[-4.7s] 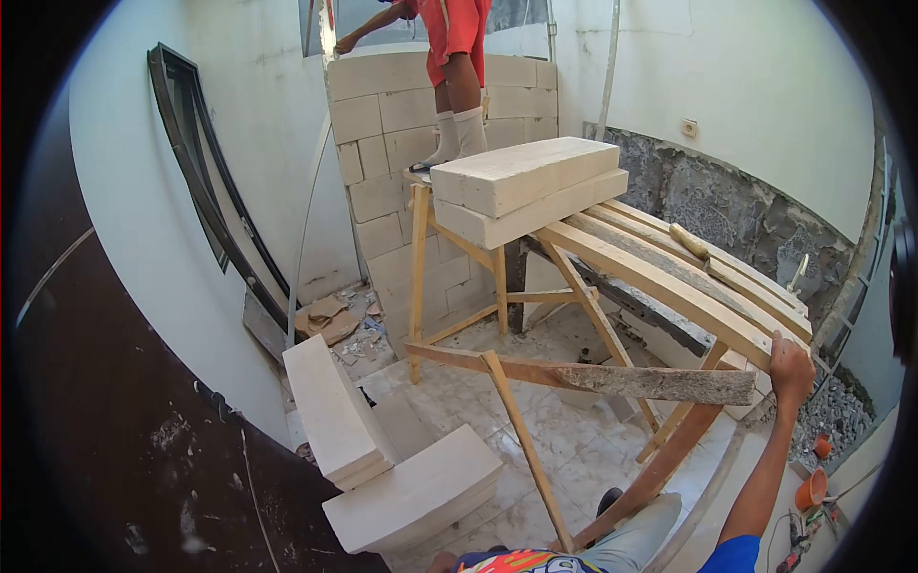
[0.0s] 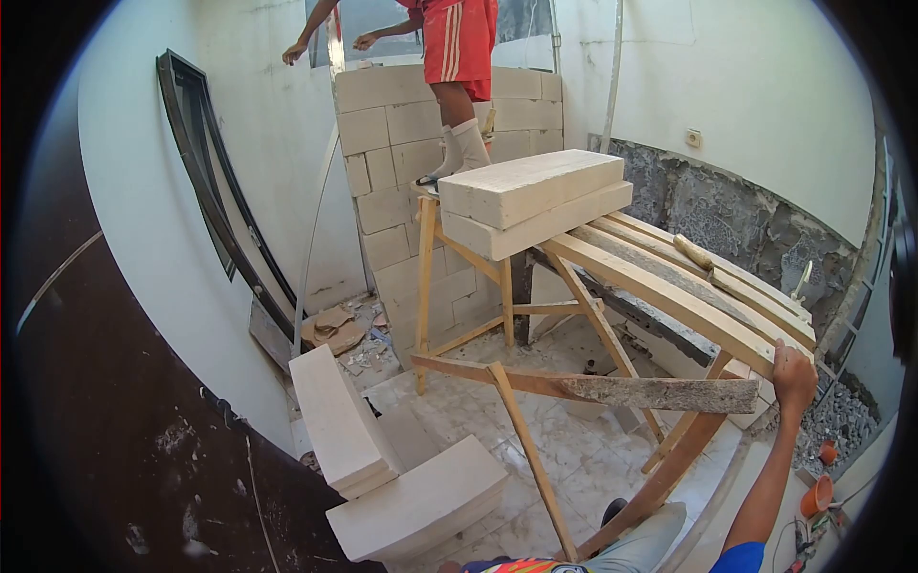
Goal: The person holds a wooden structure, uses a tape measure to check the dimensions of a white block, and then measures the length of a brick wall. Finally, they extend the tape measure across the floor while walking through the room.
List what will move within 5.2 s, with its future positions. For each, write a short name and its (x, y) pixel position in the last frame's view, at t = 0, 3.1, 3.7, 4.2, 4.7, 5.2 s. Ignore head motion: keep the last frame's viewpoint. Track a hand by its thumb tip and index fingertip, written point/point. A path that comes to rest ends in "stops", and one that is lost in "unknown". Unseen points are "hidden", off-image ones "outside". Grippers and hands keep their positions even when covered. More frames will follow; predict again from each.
right hand: (784, 341)/(785, 360) (783, 341)/(785, 360) (782, 340)/(784, 360) (780, 339)/(784, 357) (778, 339)/(783, 355) (781, 341)/(785, 338)

